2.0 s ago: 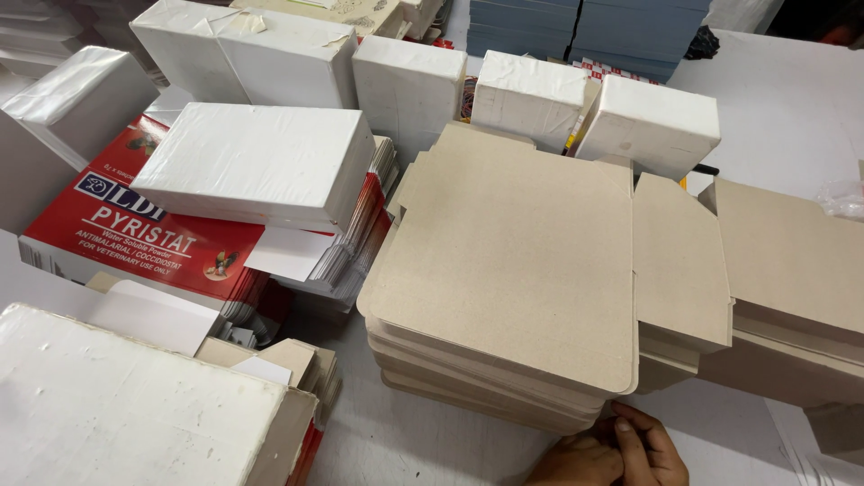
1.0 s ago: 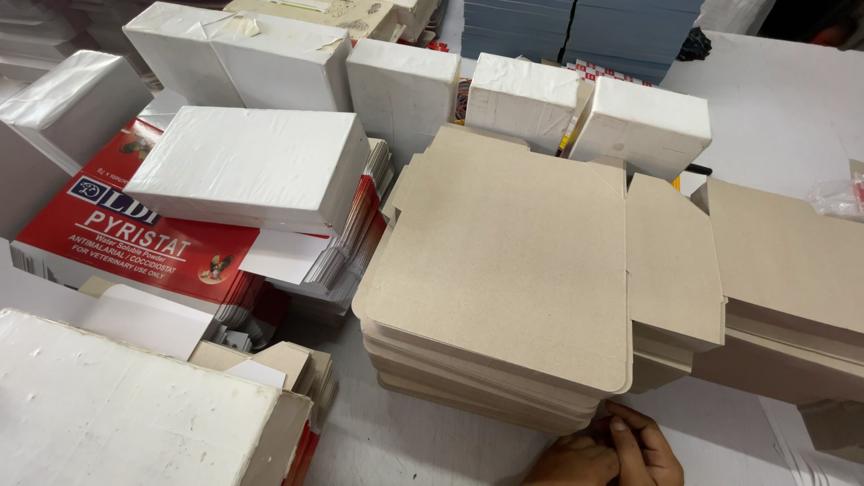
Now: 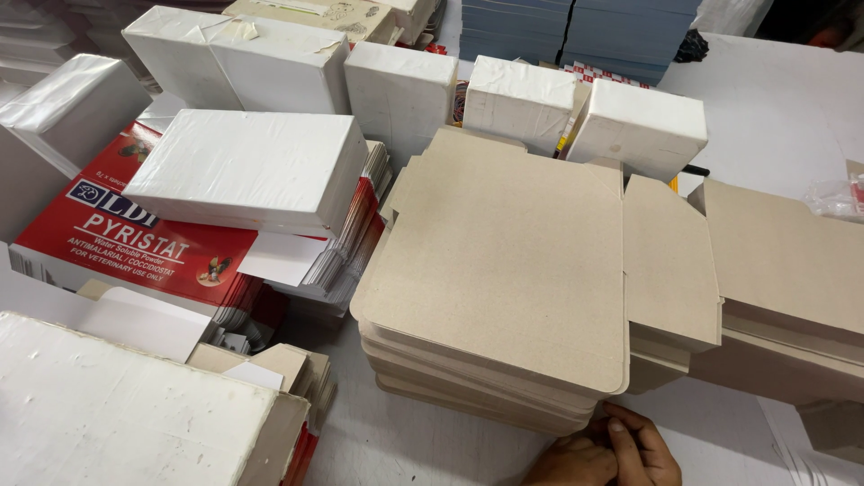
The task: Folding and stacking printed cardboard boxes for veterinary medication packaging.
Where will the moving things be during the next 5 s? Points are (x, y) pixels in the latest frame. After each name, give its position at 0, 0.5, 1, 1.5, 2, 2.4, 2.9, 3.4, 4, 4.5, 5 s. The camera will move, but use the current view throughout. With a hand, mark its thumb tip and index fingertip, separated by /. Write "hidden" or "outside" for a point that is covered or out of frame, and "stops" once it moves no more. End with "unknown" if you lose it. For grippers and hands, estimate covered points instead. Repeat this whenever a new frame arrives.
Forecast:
right hand: (617, 424)/(608, 410) (615, 422)/(606, 409) (615, 425)/(605, 410) (611, 423)/(603, 408) (610, 423)/(601, 409) (612, 422)/(604, 406) (599, 406)/(590, 392) (601, 399)/(593, 385) (593, 411)/(584, 398) (655, 394)/(646, 367) (637, 326)/(639, 337)

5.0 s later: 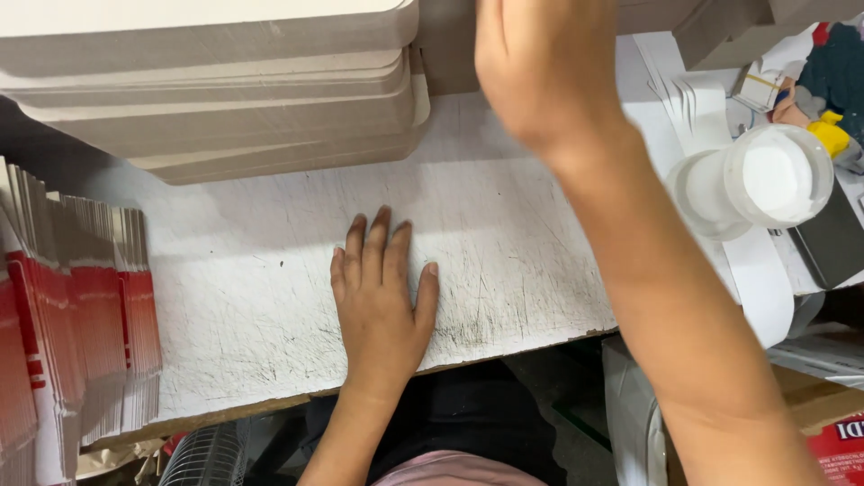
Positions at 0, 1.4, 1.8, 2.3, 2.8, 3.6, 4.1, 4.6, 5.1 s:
red and white Pyristat carton blank with brown back: (229, 14) outside outside hidden (291, 350) (422, 314) (421, 302) (411, 298) (411, 306)
left hand: (431, 268)/(405, 226) (426, 267)/(397, 223) (418, 274)/(393, 228) (296, 289)/(299, 210) outside/(166, 416) (371, 324)/(330, 267) (366, 373)/(334, 329) (416, 431)/(397, 342) (421, 452)/(398, 356)
right hand: (493, 11)/(500, 34) outside outside unknown

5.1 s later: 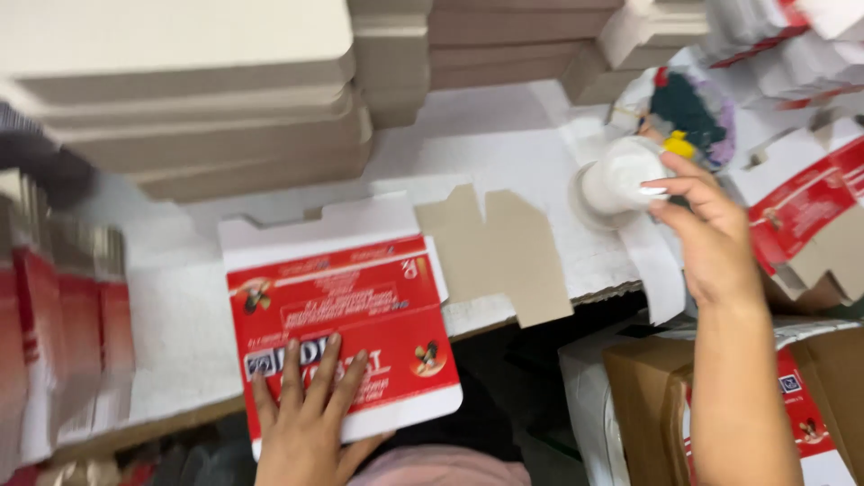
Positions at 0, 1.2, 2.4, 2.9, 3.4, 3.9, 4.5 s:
left hand: (389, 437)/(361, 347) (395, 428)/(360, 351) (391, 422)/(362, 353) (394, 426)/(364, 354) (352, 411)/(315, 351) (323, 334)/(246, 286) (332, 314)/(285, 274)
right hand: (651, 208)/(645, 189) (448, 260)/(432, 250) (456, 287)/(462, 237) (456, 286)/(462, 238) (459, 291)/(462, 240) (458, 288)/(466, 236) (456, 288)/(466, 233)

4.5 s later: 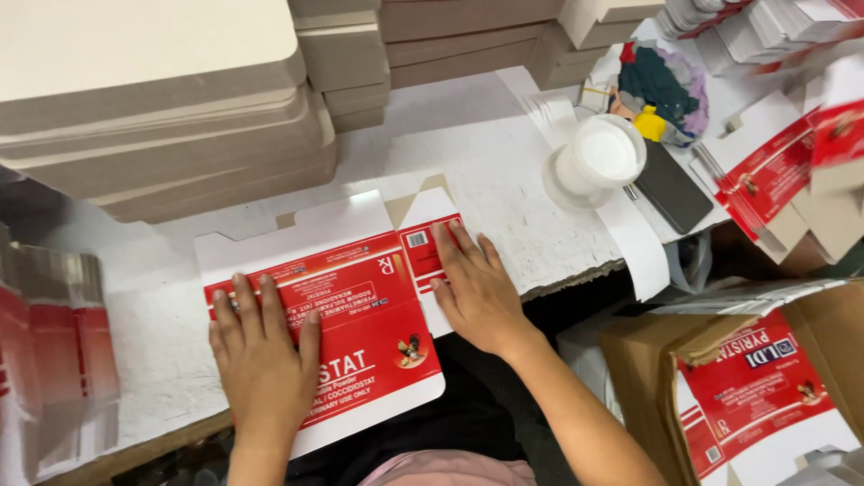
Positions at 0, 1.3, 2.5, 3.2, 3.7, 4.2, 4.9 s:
red and white Pyristat carton blank with brown back: (344, 311) (345, 321) (342, 326) (445, 316) stops
red and white Pyristat carton blank with brown back: (203, 34) (203, 34) (203, 34) (298, 13) (377, 324) (352, 317) (362, 319)
left hand: (313, 317)/(264, 280) (315, 313)/(259, 281) (445, 314)/(424, 266) (280, 336)/(249, 265) (333, 345)/(321, 279) (304, 334)/(248, 298) (315, 339)/(265, 293)
right hand: (435, 282)/(441, 227) (441, 286)/(445, 230) (394, 24)/outside (454, 161)/(467, 101) (432, 328)/(453, 244) (454, 268)/(464, 203) (443, 282)/(448, 220)

